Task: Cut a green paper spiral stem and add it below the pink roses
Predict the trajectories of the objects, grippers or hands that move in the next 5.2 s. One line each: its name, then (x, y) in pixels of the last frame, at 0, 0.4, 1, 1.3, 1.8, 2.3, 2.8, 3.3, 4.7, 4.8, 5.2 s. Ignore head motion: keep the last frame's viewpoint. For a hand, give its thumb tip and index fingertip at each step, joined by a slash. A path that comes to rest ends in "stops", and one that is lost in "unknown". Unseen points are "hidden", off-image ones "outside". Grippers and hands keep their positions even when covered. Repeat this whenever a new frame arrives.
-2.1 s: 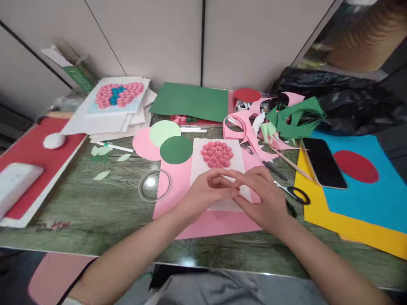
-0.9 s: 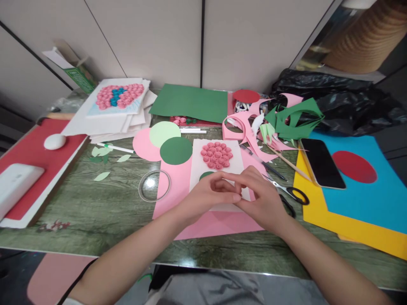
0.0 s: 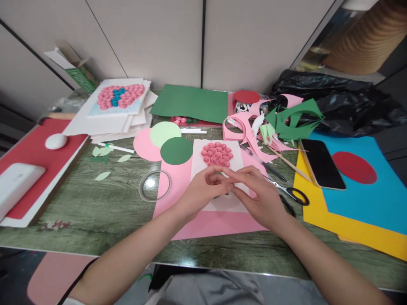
dark green paper spiral: (226, 189) (209, 174) (219, 192) (223, 179) (223, 179) (223, 178) (221, 177) (225, 181) (225, 179) (224, 180) (223, 194)
left hand: (235, 186)/(232, 174) (239, 192)/(236, 180) (235, 186)/(231, 174) (235, 186)/(231, 175) (237, 188)/(233, 176) (237, 188)/(233, 178) (238, 188)/(234, 175) (240, 194)/(236, 185) (239, 192)/(234, 179) (240, 194)/(235, 182) (234, 187)/(231, 173)

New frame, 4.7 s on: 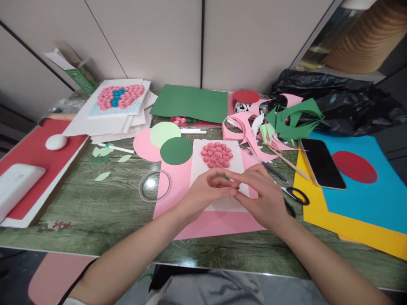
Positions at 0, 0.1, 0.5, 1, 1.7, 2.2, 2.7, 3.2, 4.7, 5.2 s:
dark green paper spiral: (225, 179) (224, 180) (223, 194) (223, 194) (227, 188) (221, 175) (226, 183) (227, 180) (225, 195) (226, 183)
left hand: (238, 192)/(234, 179) (240, 193)/(235, 182) (234, 187)/(231, 173) (235, 187)/(232, 174) (234, 187)/(231, 175) (233, 184)/(230, 174) (238, 191)/(234, 182) (236, 189)/(233, 179) (236, 189)/(233, 177) (239, 192)/(236, 176)

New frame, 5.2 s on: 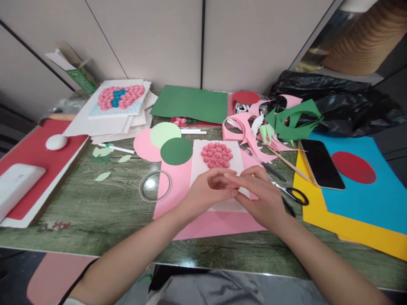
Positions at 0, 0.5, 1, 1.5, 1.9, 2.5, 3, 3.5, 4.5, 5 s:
dark green paper spiral: (226, 183) (234, 192) (226, 197) (227, 192) (228, 197) (225, 198) (226, 198) (221, 187) (231, 190) (229, 182)
left hand: (239, 192)/(236, 176) (242, 198)/(239, 187) (232, 187)/(230, 174) (223, 184)/(230, 173) (236, 188)/(233, 177) (232, 184)/(229, 171) (231, 187)/(234, 176) (229, 189)/(233, 186) (235, 189)/(232, 177) (238, 193)/(234, 176)
right hand: (234, 186)/(222, 177) (233, 187)/(220, 181) (233, 187)/(223, 174) (233, 184)/(224, 169) (234, 184)/(222, 172) (233, 185)/(222, 170) (232, 186)/(224, 168) (231, 187)/(222, 173) (235, 188)/(221, 171) (235, 186)/(225, 169)

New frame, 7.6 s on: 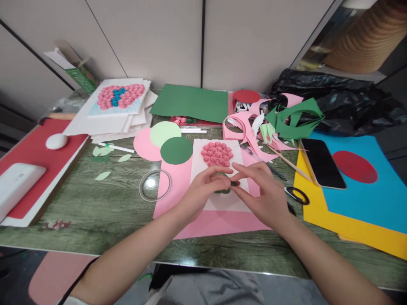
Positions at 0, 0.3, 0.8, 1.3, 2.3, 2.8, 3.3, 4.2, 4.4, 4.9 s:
dark green paper spiral: (228, 186) (229, 180) (227, 181) (225, 187) (228, 193) (238, 192) (233, 194) (235, 190) (231, 183) (229, 183)
left hand: (231, 182)/(232, 173) (237, 189)/(234, 176) (235, 185)/(230, 171) (231, 183)/(232, 174) (235, 194)/(233, 177) (243, 202)/(241, 187) (237, 191)/(236, 179) (236, 192)/(235, 177) stops
right hand: (235, 183)/(230, 162) (234, 184)/(224, 170) (233, 186)/(227, 167) (231, 187)/(225, 167) (231, 191)/(220, 172) (232, 189)/(222, 171) (230, 189)/(222, 172) (233, 188)/(223, 169) (230, 189)/(221, 171) (234, 189)/(224, 167)

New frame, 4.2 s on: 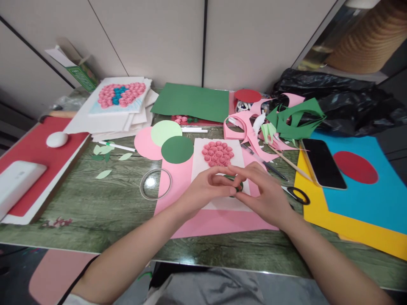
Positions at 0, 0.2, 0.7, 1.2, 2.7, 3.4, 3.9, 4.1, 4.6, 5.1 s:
dark green paper spiral: (236, 189) (232, 182) (230, 182) (230, 186) (230, 192) (234, 183) (229, 180) (230, 180) (233, 185) (230, 180)
right hand: (235, 187)/(225, 168) (231, 188)/(223, 171) (235, 188)/(226, 166) (236, 187)/(226, 165) (236, 185)/(230, 164) (238, 181)/(232, 158) (236, 184)/(230, 161) (236, 186)/(228, 163) (237, 184)/(228, 163) (235, 188)/(226, 166)

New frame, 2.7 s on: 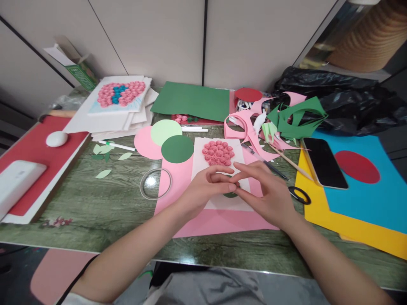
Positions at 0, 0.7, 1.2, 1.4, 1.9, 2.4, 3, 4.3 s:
dark green paper spiral: (231, 191) (234, 183) (230, 180) (231, 180) (233, 185) (230, 180) (234, 184) (236, 186)
left hand: (238, 188)/(234, 173) (237, 186)/(233, 171) (236, 186)/(233, 173) (236, 187)/(234, 173) (236, 190)/(235, 174) (238, 190)/(236, 176) (238, 191)/(236, 175) (240, 198)/(239, 179)
right hand: (237, 185)/(230, 163) (238, 181)/(233, 158) (237, 184)/(230, 161) (236, 185)/(228, 163) (238, 184)/(229, 162) (236, 187)/(227, 165) (238, 184)/(232, 160) (235, 188)/(224, 169)

